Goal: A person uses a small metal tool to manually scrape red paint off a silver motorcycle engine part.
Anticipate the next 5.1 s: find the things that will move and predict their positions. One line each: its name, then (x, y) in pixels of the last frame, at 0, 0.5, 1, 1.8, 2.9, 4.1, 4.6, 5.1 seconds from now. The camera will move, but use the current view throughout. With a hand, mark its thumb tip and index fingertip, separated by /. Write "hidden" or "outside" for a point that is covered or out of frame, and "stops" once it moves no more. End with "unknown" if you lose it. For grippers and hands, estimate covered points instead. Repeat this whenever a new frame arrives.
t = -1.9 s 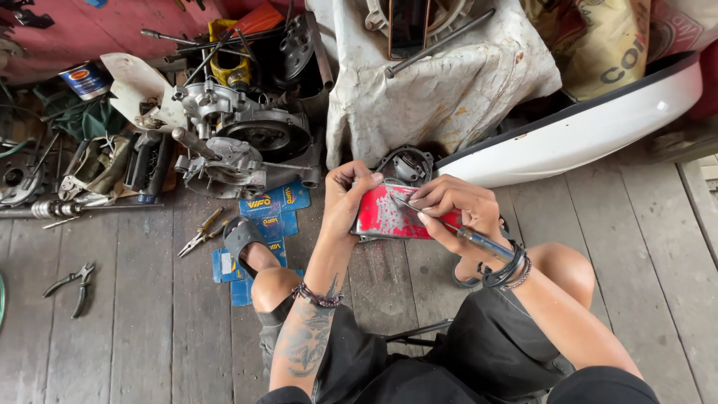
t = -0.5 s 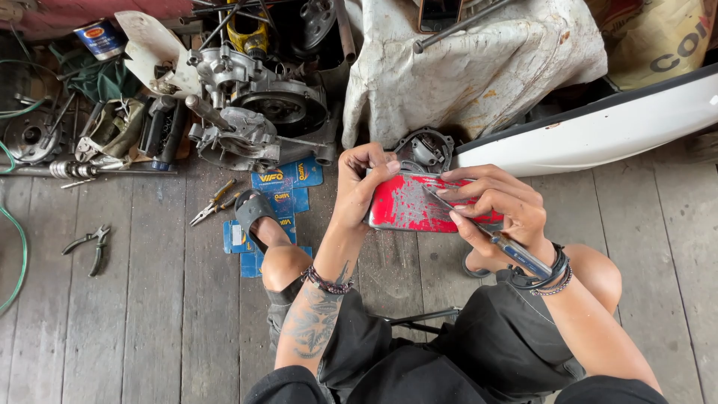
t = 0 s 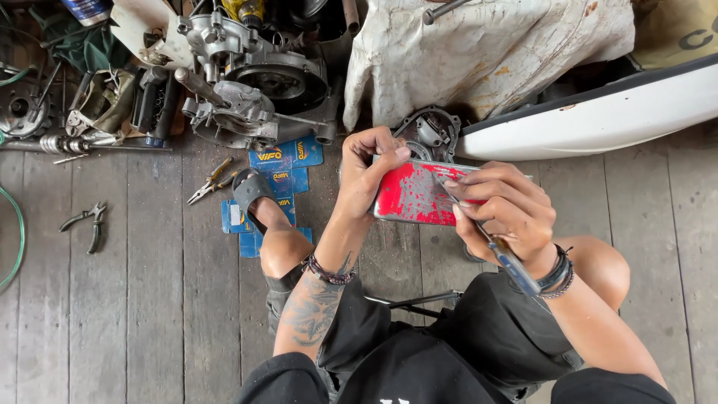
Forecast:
silver engine cover with red paint: (440, 196) (440, 199) (442, 199) (443, 198) (447, 199) (434, 169) (446, 196) (462, 182)
screwdriver with translucent dark handle: (489, 238) (502, 235) (504, 228) (506, 221) (508, 220) (572, 210) (542, 192) (532, 188)
left hand: (412, 154)/(387, 173) (414, 157)/(390, 174) (415, 154)/(390, 171) (412, 155)/(389, 172) (418, 155)/(396, 172) (382, 133)/(358, 159) (403, 152)/(382, 165) (451, 169)/(427, 158)
right hand: (456, 202)/(465, 215) (463, 200)/(479, 216) (464, 196)/(479, 214) (461, 199)/(479, 214) (466, 191)/(479, 207) (575, 178)/(556, 161) (502, 172)/(523, 208) (491, 166)/(515, 199)

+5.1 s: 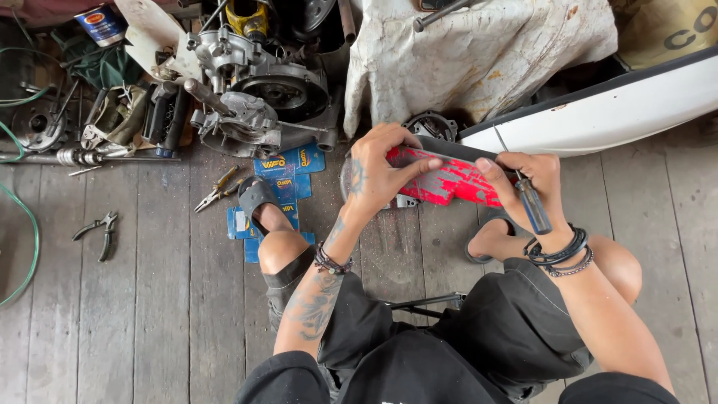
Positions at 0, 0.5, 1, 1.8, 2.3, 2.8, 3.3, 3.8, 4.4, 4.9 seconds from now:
silver engine cover with red paint: (453, 175) (453, 166) (479, 142) (451, 163) (420, 168) (402, 170) (392, 161) stops
screwdriver with translucent dark handle: (521, 180) (540, 178) (577, 175) (552, 188) (523, 189) (475, 210) (443, 206) (420, 191) (424, 183) (449, 174)
left hand: (442, 161)/(419, 152) (418, 136)/(417, 112) (462, 182)/(461, 144) (398, 188)/(405, 90) (380, 182)/(393, 110) (375, 191)/(387, 118) (365, 171)/(375, 108) (361, 160)/(366, 115) (365, 150)/(365, 116) (364, 151)/(359, 112)
right hand: (481, 159)/(506, 190) (499, 153)/(512, 188) (545, 139)/(571, 186) (531, 158)/(539, 191) (509, 164)/(490, 145) (438, 184)/(448, 181) (414, 173)/(419, 177) (396, 156)/(400, 170) (401, 146)/(404, 161) (410, 144)/(423, 156)

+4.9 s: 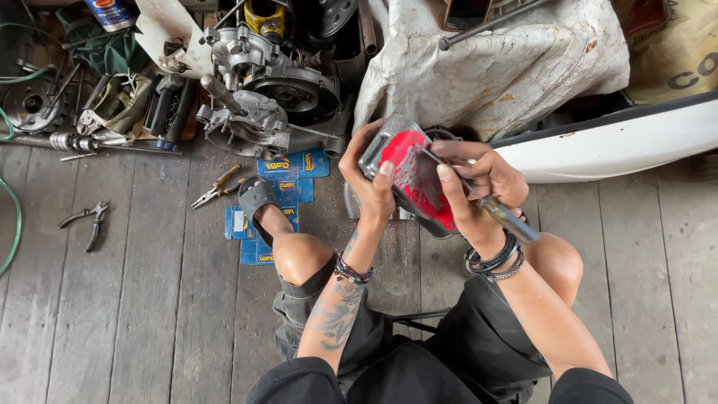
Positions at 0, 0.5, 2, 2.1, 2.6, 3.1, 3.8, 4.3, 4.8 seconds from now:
screwdriver with translucent dark handle: (480, 195) (469, 203) (470, 192) (466, 184) (470, 197) (466, 184) (472, 194) stops
left hand: (394, 164)/(387, 124) (392, 161)/(388, 125) (407, 159)/(394, 130) (416, 164)/(401, 132) (397, 155)/(390, 130) (406, 157)/(394, 132) (395, 155)/(390, 130) (399, 160)/(395, 127) (397, 160)/(395, 126)
right hand: (443, 162)/(454, 175) (436, 163)/(448, 187) (437, 150)/(448, 174) (439, 147)/(449, 170) (436, 156)/(447, 182) (440, 146)/(448, 169) (438, 151)/(450, 178) stops

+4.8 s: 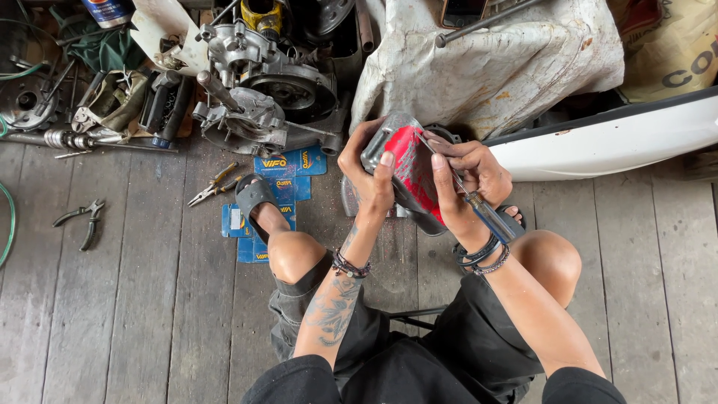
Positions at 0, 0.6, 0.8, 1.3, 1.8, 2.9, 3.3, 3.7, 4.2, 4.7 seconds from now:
left hand: (393, 154)/(391, 121) (391, 156)/(391, 121) (388, 154)/(389, 122) (388, 153)/(390, 121) (387, 154)/(389, 124) (394, 151)/(395, 128) (395, 150)/(395, 128) (403, 154)/(404, 132) (389, 150)/(392, 127) (396, 147)/(391, 130)

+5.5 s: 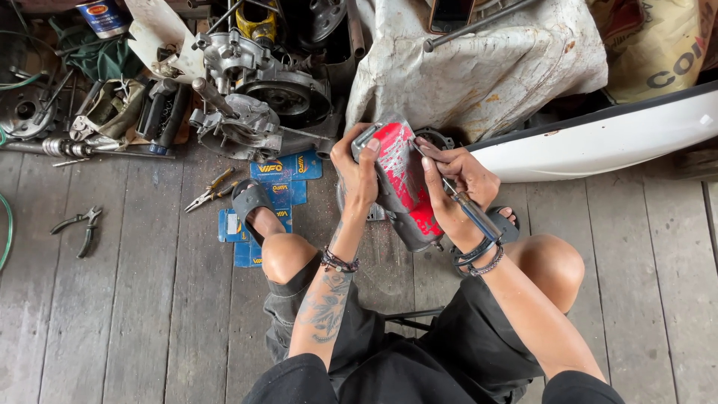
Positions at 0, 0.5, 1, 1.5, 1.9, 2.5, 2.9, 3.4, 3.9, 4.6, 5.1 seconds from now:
silver engine cover with red paint: (405, 182) (405, 184) (388, 194) (407, 188) (400, 185) (401, 186) (402, 185) (401, 185) (400, 185) (401, 185) (399, 179)
screwdriver with translucent dark handle: (454, 191) (452, 189) (509, 196) (487, 205) (450, 217) (447, 217) (445, 218) (444, 220) (447, 219) (450, 215) (445, 209)
left hand: (386, 140)/(377, 124) (387, 148)/(388, 136) (342, 149)/(373, 138) (369, 154)/(395, 135) (363, 151)/(390, 136) (363, 152)/(388, 137) (365, 152)/(388, 138) (366, 155)/(387, 136) (366, 154)/(388, 135) (370, 160)/(381, 136) (374, 156)/(382, 132)
right hand: (426, 155)/(436, 178) (427, 147)/(440, 165) (473, 156)/(490, 178) (447, 176)/(453, 172) (417, 186)/(427, 181) (421, 182)/(424, 186) (424, 185)/(424, 185) (424, 187)/(426, 189) (426, 187)/(428, 192) (426, 181)/(428, 188) (419, 170)/(421, 176)

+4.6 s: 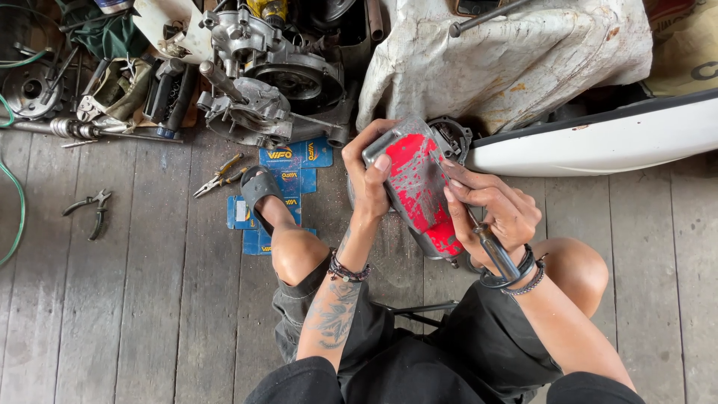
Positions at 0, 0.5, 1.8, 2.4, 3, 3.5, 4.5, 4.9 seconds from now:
screwdriver with translucent dark handle: (476, 224) (471, 218) (477, 216) (470, 207) (468, 215) (470, 204) (471, 211) (468, 213)
left hand: (391, 162)/(402, 133) (395, 158)/(403, 129) (388, 157)/(398, 123) (394, 146)/(395, 122) (399, 146)/(385, 115) (399, 146)/(398, 117) stops
right hand: (451, 186)/(452, 194) (444, 175)/(446, 180) (446, 175)/(451, 187) (440, 165)/(444, 177) (440, 170)/(443, 183) (443, 163)/(446, 176) (444, 170)/(449, 186) (443, 170)/(447, 185)

